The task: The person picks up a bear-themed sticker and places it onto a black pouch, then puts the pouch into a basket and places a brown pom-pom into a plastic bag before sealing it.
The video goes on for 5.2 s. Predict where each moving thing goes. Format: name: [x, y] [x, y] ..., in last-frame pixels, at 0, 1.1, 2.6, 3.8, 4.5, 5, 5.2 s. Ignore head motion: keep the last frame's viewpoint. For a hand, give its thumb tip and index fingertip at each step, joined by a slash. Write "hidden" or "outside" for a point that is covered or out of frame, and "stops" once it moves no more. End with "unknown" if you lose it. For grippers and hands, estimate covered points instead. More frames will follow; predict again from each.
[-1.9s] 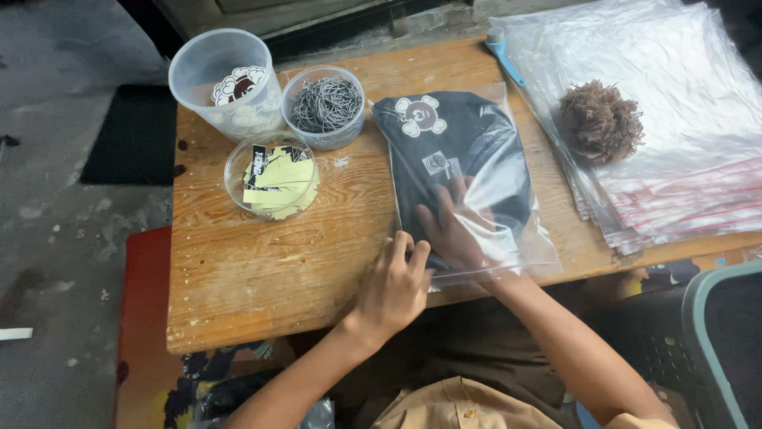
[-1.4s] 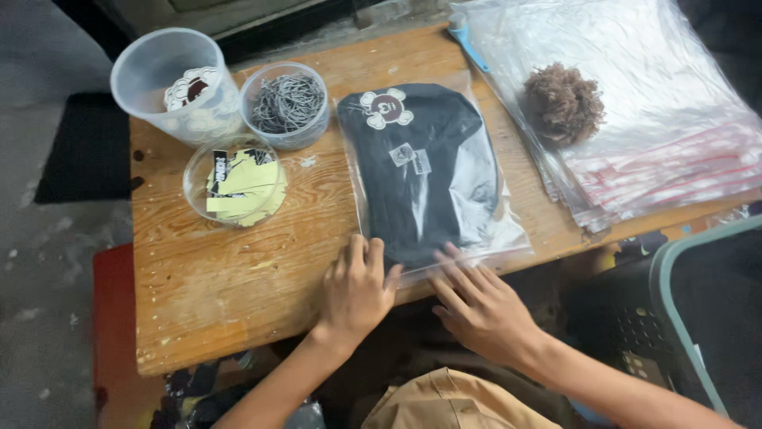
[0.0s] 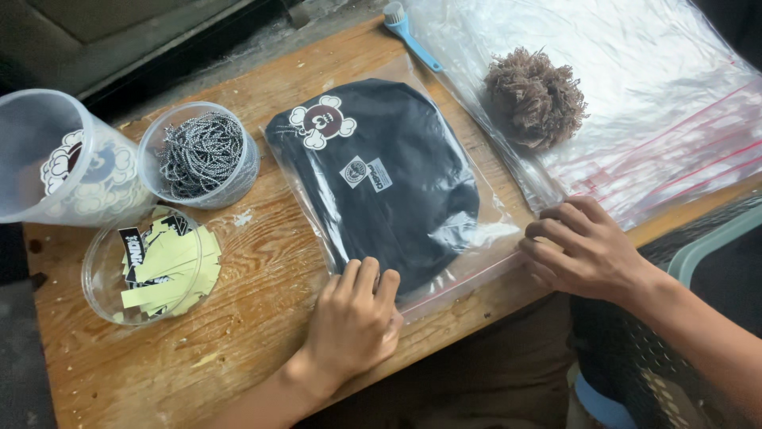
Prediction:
left hand: [382, 314]/[384, 299] [379, 315]/[387, 297] [387, 316]/[394, 295] [392, 307]/[391, 297] [402, 308]/[393, 293] stops
right hand: [522, 258]/[528, 255] [526, 259]/[514, 255] [500, 270]/[496, 261] [491, 273]/[487, 270] [472, 284]/[469, 274] [472, 287]/[462, 275] [477, 292]/[465, 278]

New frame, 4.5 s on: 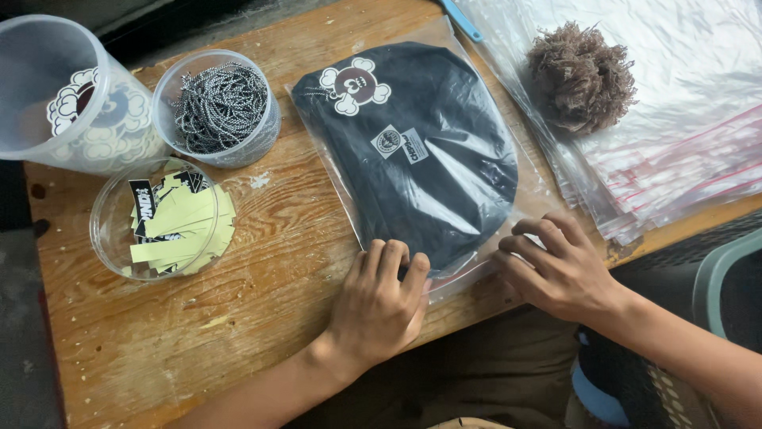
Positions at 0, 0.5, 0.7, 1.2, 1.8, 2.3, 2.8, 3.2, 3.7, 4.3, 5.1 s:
left hand: [424, 286]/[419, 270] [421, 289]/[419, 268] [425, 290]/[418, 269] [430, 291]/[418, 269] [419, 295]/[420, 266] [415, 303]/[419, 267] [410, 311]/[420, 260] [408, 314]/[421, 258] [410, 315]/[421, 259] [414, 321]/[421, 261] [411, 325]/[419, 258]
right hand: [500, 268]/[497, 258] [499, 271]/[489, 257] [506, 276]/[493, 261] [499, 289]/[487, 271] [491, 285]/[483, 274] [486, 285]/[477, 278] [477, 284]/[465, 279] [471, 288]/[463, 285] [463, 292]/[460, 289] [456, 299]/[457, 294] [447, 297]/[448, 292]

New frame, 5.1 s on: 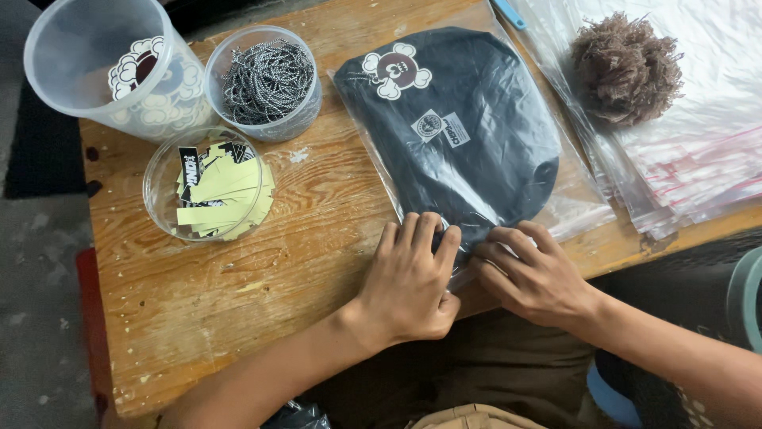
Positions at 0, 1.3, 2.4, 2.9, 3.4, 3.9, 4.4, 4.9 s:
black pouch in clear zip bag: [452, 141] [451, 140] [451, 139] [451, 140] [452, 160] [470, 165] [502, 189] [508, 192]
left hand: [440, 303]/[454, 238] [439, 305]/[453, 241] [436, 306]/[451, 240] [434, 301]/[447, 239] [463, 280]/[451, 243] [462, 276]/[435, 237] [537, 275]/[517, 167] [535, 281]/[500, 166]
right hand: [478, 278]/[479, 274] [470, 286]/[468, 284] [462, 289]/[462, 287] [510, 268]/[508, 267] [463, 162]/[474, 143] [483, 82]/[515, 62] [586, 162]/[632, 143] [609, 166]/[591, 137]

